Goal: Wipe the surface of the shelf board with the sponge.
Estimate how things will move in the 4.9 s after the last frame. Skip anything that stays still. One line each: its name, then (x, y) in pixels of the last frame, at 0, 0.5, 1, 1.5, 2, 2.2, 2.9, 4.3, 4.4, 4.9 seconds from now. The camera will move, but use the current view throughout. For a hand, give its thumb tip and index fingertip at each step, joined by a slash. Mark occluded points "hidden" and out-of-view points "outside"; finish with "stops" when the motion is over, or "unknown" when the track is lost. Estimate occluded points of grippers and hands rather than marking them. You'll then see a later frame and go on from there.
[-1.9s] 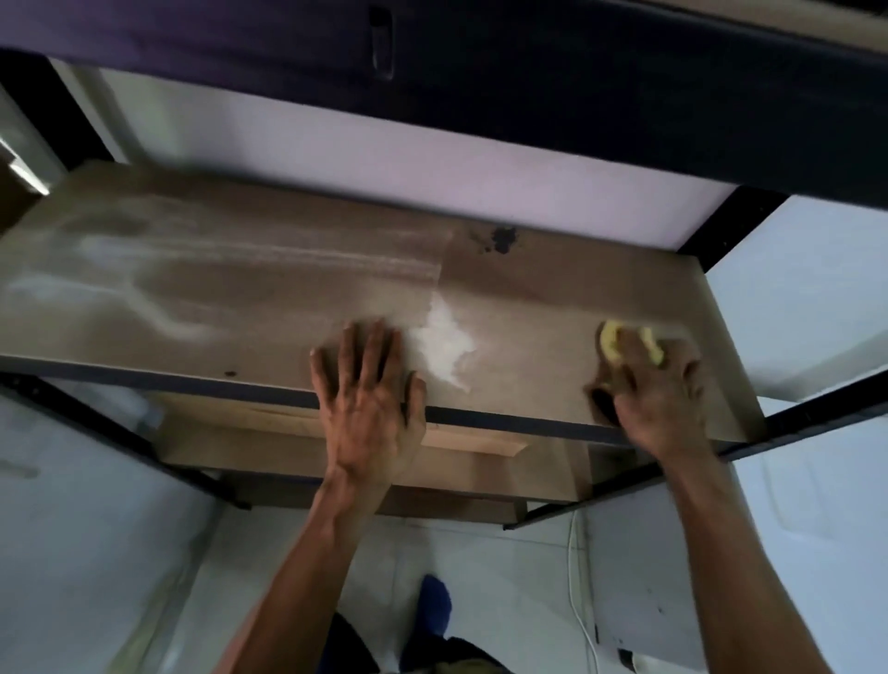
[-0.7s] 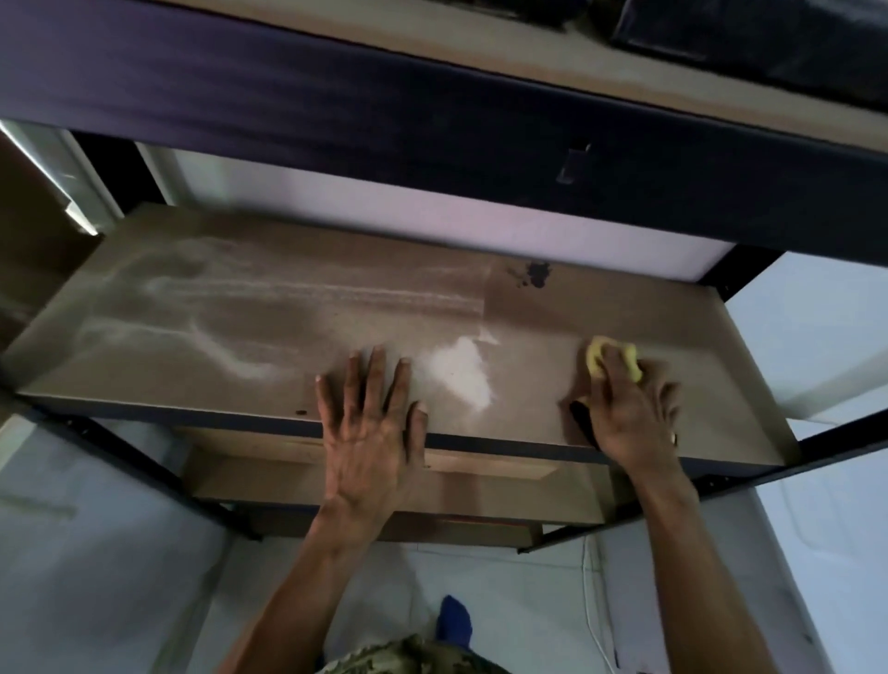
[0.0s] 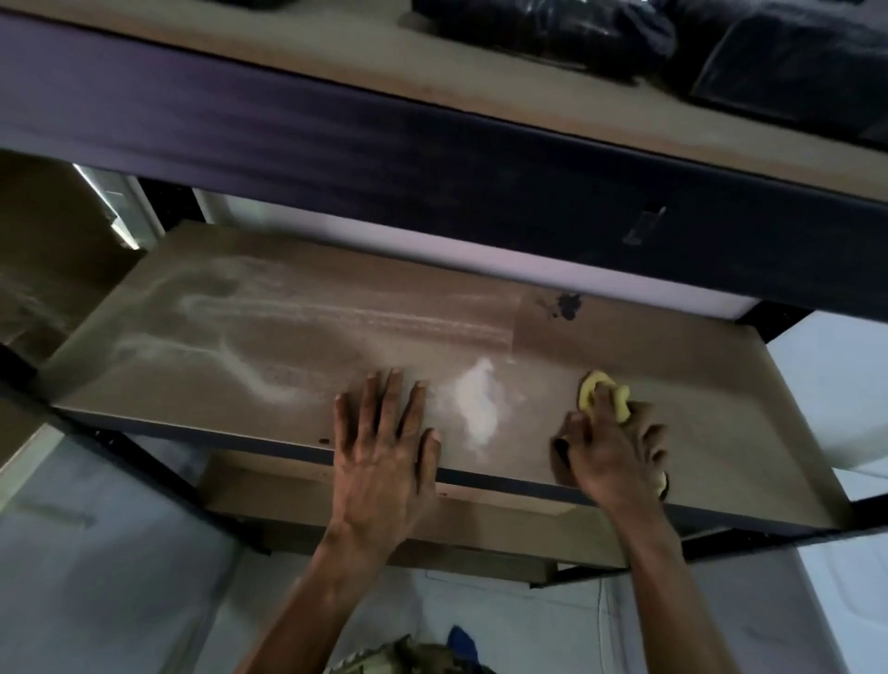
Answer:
yellow and black sponge cloth: (606, 411) (582, 334) (536, 315) (479, 339) (445, 358) (499, 296) (589, 392) (515, 409) (463, 387) (517, 420)
left hand: (435, 434)/(418, 381) (414, 423)/(395, 379) (415, 424)/(395, 379) (416, 425)/(395, 378) (413, 424)/(394, 381) (413, 423)/(394, 378) (413, 424)/(394, 376) (398, 429)/(380, 385) (397, 429)/(380, 386) (380, 427)/(361, 384)
right hand: (584, 408)/(609, 378) (563, 347)/(583, 309) (534, 321)/(528, 291) (486, 348)/(464, 318) (446, 364)/(418, 344) (499, 300)/(486, 274) (564, 399)/(586, 369) (483, 429)/(512, 372) (438, 404)/(460, 349) (489, 440)/(513, 378)

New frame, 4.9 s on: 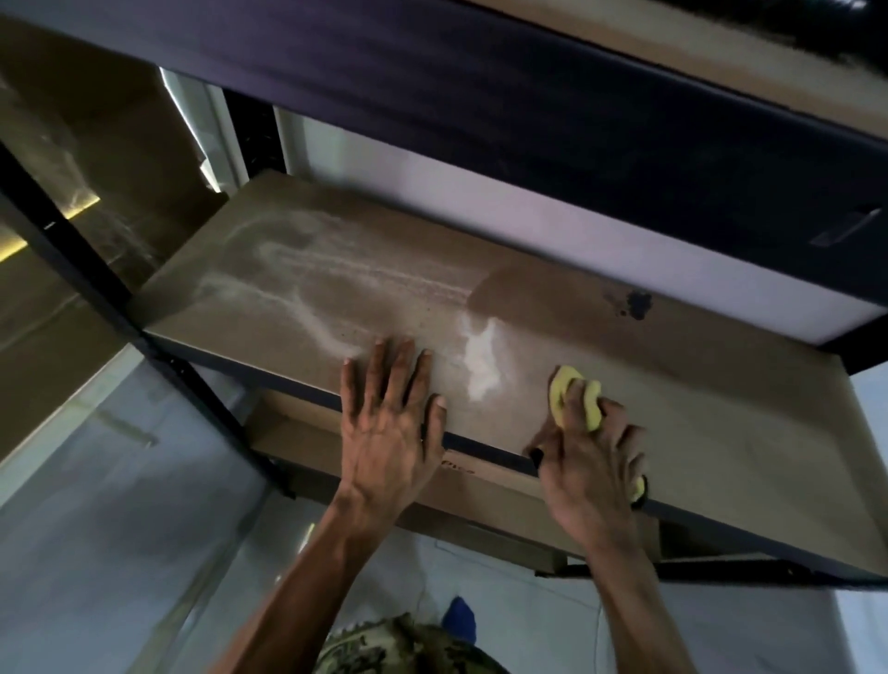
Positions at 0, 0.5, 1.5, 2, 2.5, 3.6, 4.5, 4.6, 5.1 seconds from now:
yellow and black sponge cloth: (577, 413) (597, 373) (483, 340) (519, 325) (554, 267) (542, 262) (440, 313) (466, 292) (463, 331)
left hand: (441, 397)/(424, 352) (433, 395)/(420, 350) (435, 396)/(422, 353) (436, 395)/(421, 347) (427, 382)/(405, 335) (427, 382)/(401, 340) (428, 384)/(406, 341) stops
right hand: (545, 428)/(579, 370) (570, 388)/(603, 332) (467, 344)/(473, 301) (505, 331)/(506, 292) (538, 271)/(542, 245) (535, 264)/(535, 238) (442, 317)/(414, 299) (472, 300)/(451, 275) (457, 339)/(444, 302)

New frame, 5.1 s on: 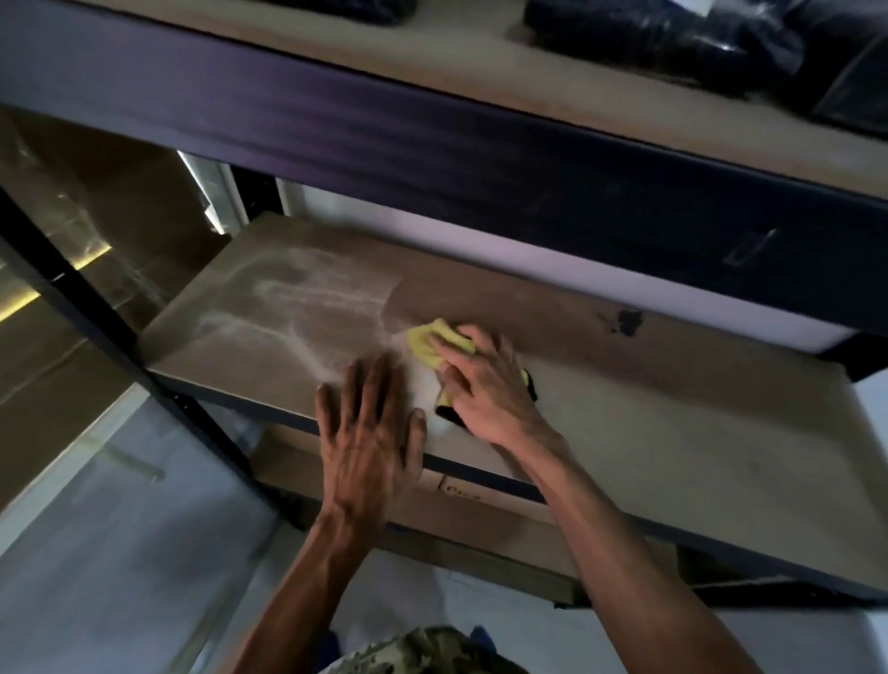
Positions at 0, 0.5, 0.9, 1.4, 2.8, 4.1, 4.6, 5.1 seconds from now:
yellow and black sponge cloth: (451, 356) (502, 376) (532, 375) (464, 341) (593, 320) (485, 387) (441, 293) (359, 304)
left hand: (419, 411)/(399, 364) (367, 405)/(347, 360) (365, 403)/(342, 361) (346, 397)/(330, 357) (337, 393)/(324, 355) (300, 387)/(286, 347) (287, 382)/(267, 346) (256, 382)/(225, 350)
right hand: (446, 364)/(432, 328) (479, 392)/(498, 339) (511, 392)/(527, 341) (455, 359)/(468, 306) (551, 314)/(552, 323) (453, 405)/(481, 354) (427, 313)/(438, 264) (363, 311)/(335, 282)

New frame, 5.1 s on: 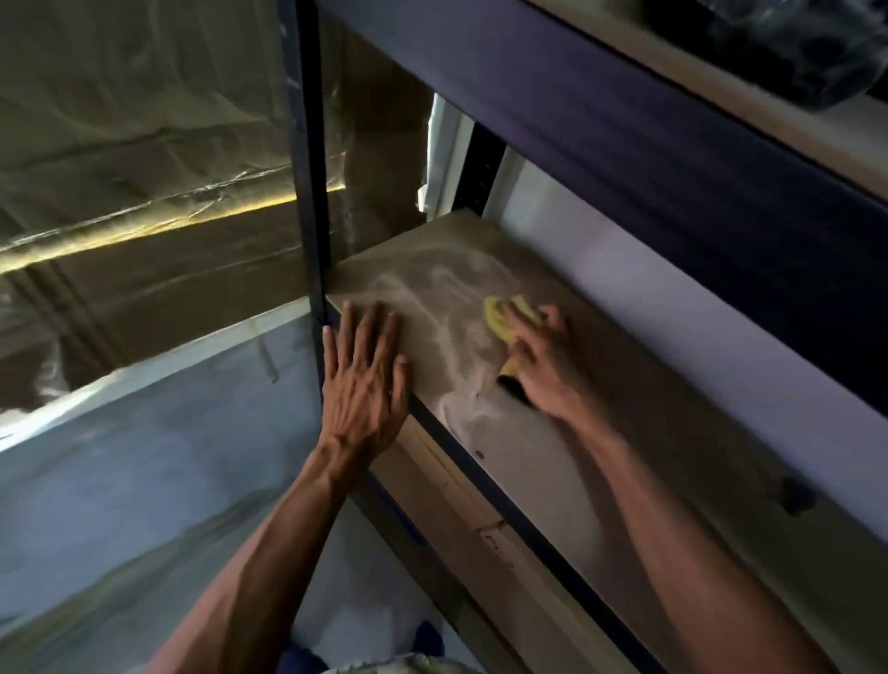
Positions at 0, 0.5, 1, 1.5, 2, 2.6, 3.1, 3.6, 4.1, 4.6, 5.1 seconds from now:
yellow and black sponge cloth: (515, 329) (492, 353) (469, 311) (449, 262) (409, 244) (432, 256) (428, 272) (429, 308) (446, 362) (432, 372) (446, 286)
left hand: (404, 354)/(390, 313) (399, 356)/(375, 310) (395, 356)/(374, 306) (392, 355)/(364, 305) (392, 355)/(358, 305) (302, 207)/(296, 183) (311, 202)/(316, 212) stops
right hand: (516, 338)/(504, 299) (499, 361)/(469, 334) (482, 321)/(453, 297) (455, 277)/(428, 251) (411, 253)/(394, 237) (433, 262)/(414, 236) (431, 282)/(411, 260) (432, 313)/(408, 304) (444, 368)/(423, 365) (429, 379)/(409, 375) (450, 300)/(423, 274)

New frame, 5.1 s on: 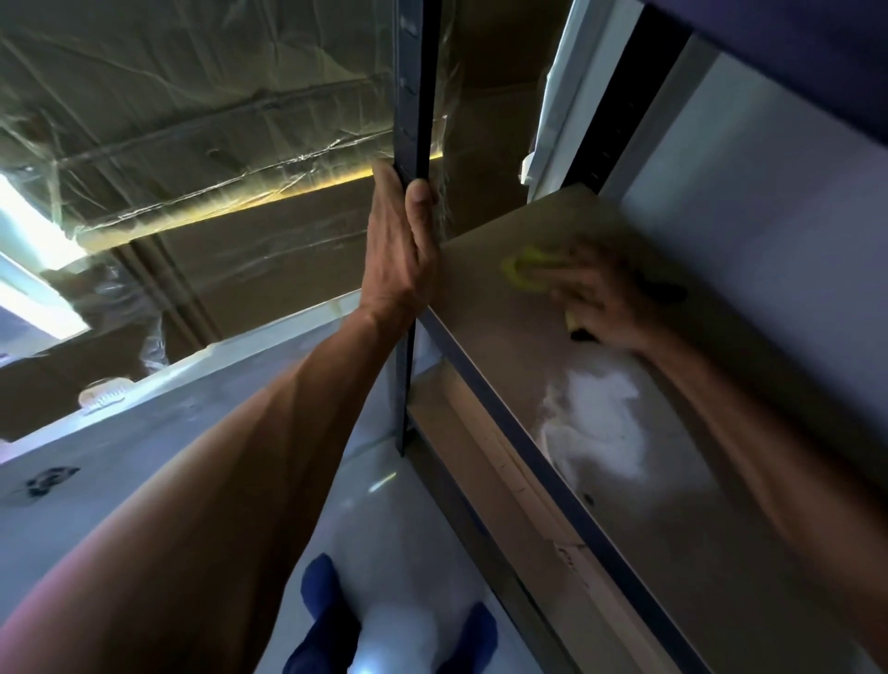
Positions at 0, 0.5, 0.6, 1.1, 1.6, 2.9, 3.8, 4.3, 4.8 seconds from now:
yellow and black sponge cloth: (552, 278) (596, 301) (582, 361) (590, 346) (642, 332) (669, 380) (663, 479) (681, 424) (660, 406)
left hand: (418, 175)/(418, 182) (413, 175)/(419, 187) (412, 176)/(420, 187) (437, 193)/(418, 182) (490, 350)/(449, 285) (527, 345)/(550, 296) stops
right hand: (556, 294)/(526, 262) (606, 315)/(576, 292) (594, 372)/(558, 354) (594, 356)/(563, 337) (649, 345)/(628, 309) (660, 386)/(656, 344) (654, 489)/(646, 438) (683, 423)/(682, 375) (661, 416)/(668, 358)

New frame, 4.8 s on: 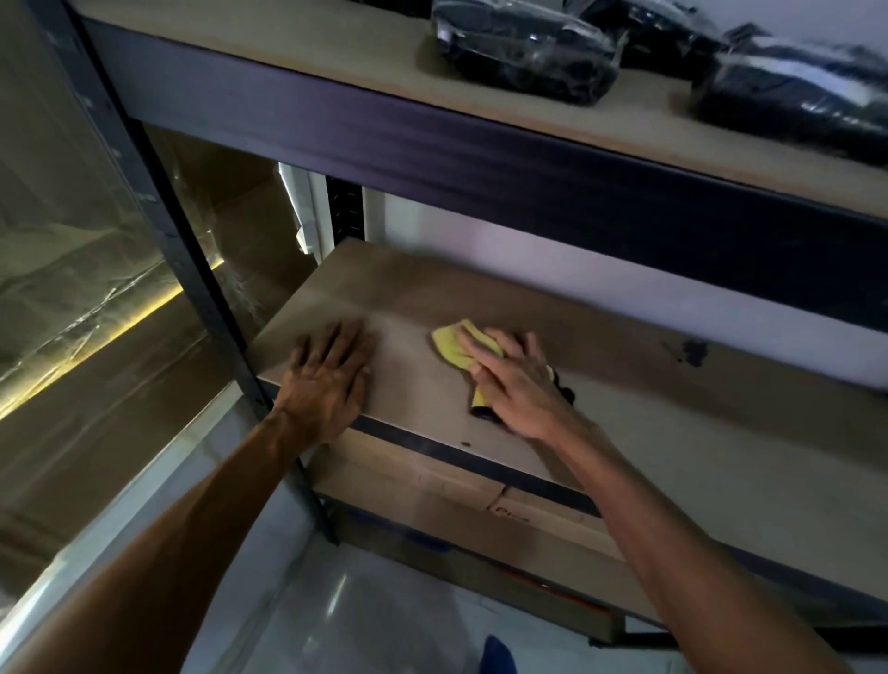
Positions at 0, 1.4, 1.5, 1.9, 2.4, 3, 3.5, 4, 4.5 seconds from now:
yellow and black sponge cloth: (473, 356) (422, 414) (417, 451) (412, 389) (414, 372) (467, 369) (457, 386) (555, 432) (846, 547)
left hand: (369, 370)/(369, 328) (366, 375)/(365, 334) (366, 375)/(366, 334) (367, 375)/(368, 332) (366, 375)/(367, 332) (370, 374)/(368, 334) (380, 382)/(384, 343) (487, 435)/(489, 387) (701, 508)/(701, 460)
right hand: (477, 361)/(461, 324) (418, 422)/(390, 399) (417, 450)/(387, 435) (414, 397)/(391, 378) (416, 382)/(396, 357) (463, 377)/(446, 356) (441, 387)/(449, 355) (534, 437)/(549, 407) (827, 541)/(844, 523)

